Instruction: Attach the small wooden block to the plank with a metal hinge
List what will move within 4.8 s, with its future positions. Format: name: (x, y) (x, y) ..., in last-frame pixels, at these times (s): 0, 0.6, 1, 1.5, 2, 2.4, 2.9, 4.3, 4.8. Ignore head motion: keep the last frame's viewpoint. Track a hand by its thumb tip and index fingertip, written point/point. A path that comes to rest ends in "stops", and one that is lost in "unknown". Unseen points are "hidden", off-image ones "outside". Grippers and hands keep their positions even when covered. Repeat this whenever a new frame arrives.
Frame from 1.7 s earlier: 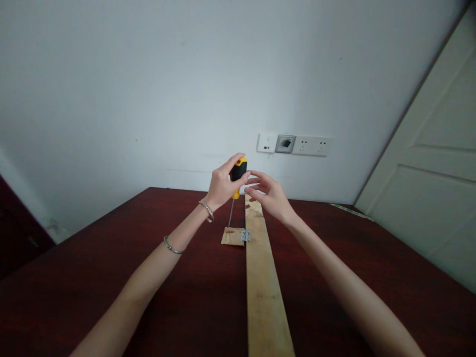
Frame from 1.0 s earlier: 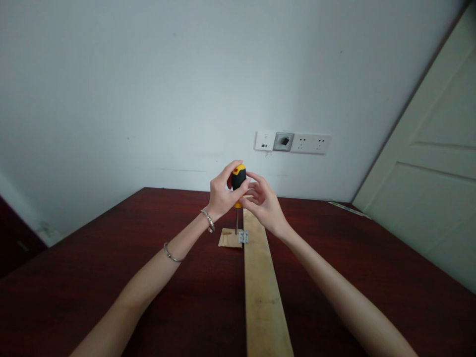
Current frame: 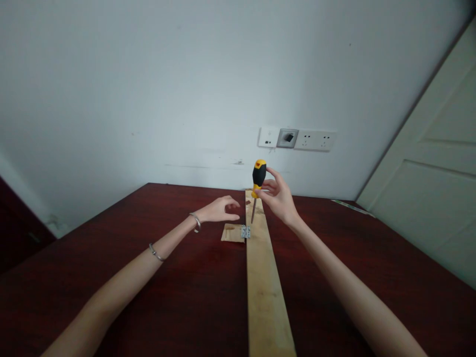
yellow and black screwdriver: (257, 184) (256, 186) (256, 186) (253, 187) (252, 189) stops
left hand: (240, 218)/(241, 209) (240, 248)/(242, 224) (240, 248)/(241, 228) (240, 248)/(241, 228) (240, 248)/(241, 227) (240, 248)/(242, 227) (241, 248)/(242, 227) (242, 246)/(249, 227) (241, 246)/(249, 227)
right hand: (256, 191)/(264, 168) (256, 191)/(263, 170) (256, 192)/(265, 172) (252, 196)/(260, 176) (250, 197)/(259, 176) stops

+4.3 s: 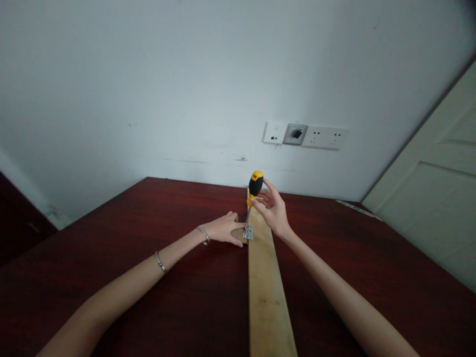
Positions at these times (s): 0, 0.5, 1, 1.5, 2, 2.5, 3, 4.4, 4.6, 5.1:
right hand: (252, 201)/(261, 179) (253, 201)/(262, 178) (252, 202)/(260, 180) (251, 203)/(259, 180) (248, 201)/(257, 169) (255, 182)/(250, 171) (250, 181)/(244, 172) (253, 190)/(241, 175) (249, 191)/(242, 176) (251, 191)/(247, 176)

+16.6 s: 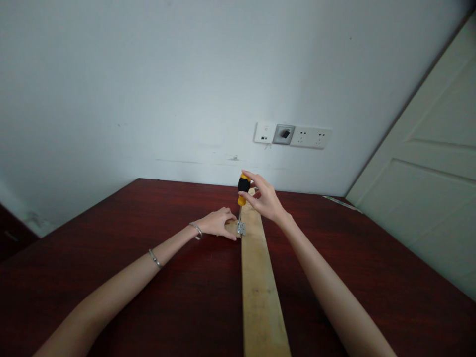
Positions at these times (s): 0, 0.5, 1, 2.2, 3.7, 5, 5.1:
yellow and black screwdriver: (242, 195) (243, 195) (249, 184) (245, 196) stops
right hand: (243, 194)/(242, 171) (243, 193)/(243, 171) (249, 186)/(254, 163) (245, 197)/(247, 174) (245, 197)/(247, 174) (242, 196)/(240, 177) (241, 196)/(239, 177)

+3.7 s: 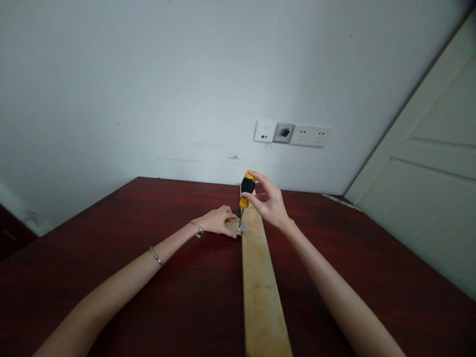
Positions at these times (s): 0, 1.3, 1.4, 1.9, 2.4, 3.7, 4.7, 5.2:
right hand: (246, 195)/(248, 172) (243, 194)/(241, 175) (242, 194)/(239, 175) (241, 190)/(237, 176) (245, 188)/(238, 179) (238, 198)/(236, 182) (245, 198)/(235, 171) (245, 196)/(237, 180)

